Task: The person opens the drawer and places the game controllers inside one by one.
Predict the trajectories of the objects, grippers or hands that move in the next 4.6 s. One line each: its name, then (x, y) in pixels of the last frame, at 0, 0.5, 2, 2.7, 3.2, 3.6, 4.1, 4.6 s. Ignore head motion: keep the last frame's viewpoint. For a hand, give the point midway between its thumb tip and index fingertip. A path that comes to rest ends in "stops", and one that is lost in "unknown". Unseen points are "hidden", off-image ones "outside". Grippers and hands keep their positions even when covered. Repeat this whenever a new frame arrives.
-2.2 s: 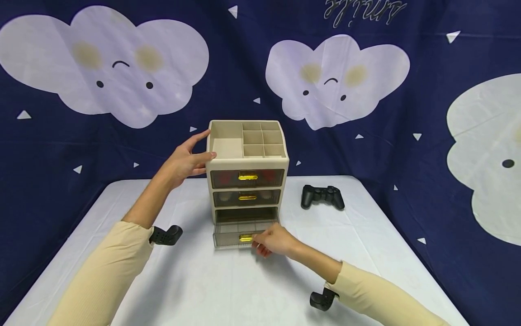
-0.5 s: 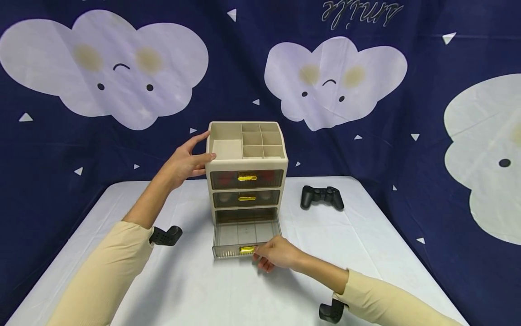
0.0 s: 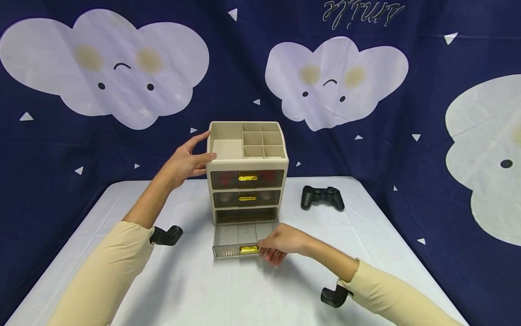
right hand: (260, 251) (278, 214) (331, 178) (330, 189) (328, 191) (328, 193) (327, 196) (326, 201)

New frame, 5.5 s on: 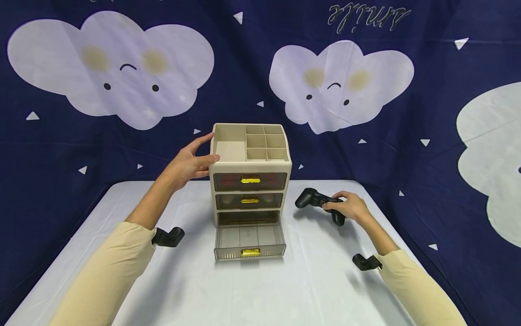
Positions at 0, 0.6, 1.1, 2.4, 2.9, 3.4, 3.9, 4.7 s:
black game controller: (321, 201) (317, 204) (305, 210) (275, 219) (264, 220) (256, 223) (252, 224) (250, 226)
right hand: (329, 202) (323, 204) (310, 211) (280, 220) (268, 221) (258, 224) (254, 225) (253, 226)

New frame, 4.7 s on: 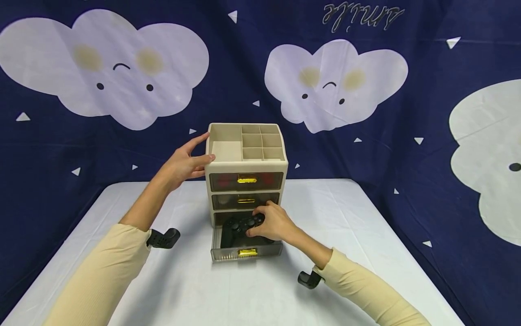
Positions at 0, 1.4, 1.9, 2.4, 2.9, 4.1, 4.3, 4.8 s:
right hand: (249, 225) (249, 228) (249, 227) (250, 227) (252, 222) (252, 267) (251, 263) (251, 259)

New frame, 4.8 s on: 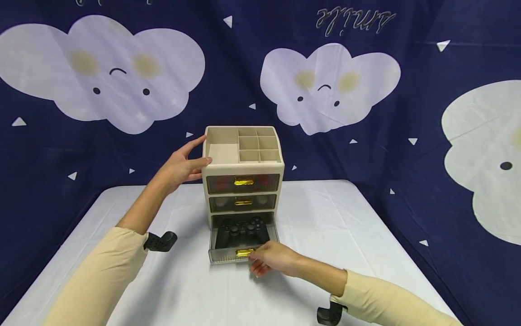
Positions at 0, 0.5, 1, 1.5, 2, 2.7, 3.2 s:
translucent gray drawer with gold handle: (243, 248) (244, 244) (243, 236) (242, 229) (241, 223) stops
right hand: (249, 261) (249, 254) (248, 244) (247, 236) (247, 229) (246, 225) (246, 223)

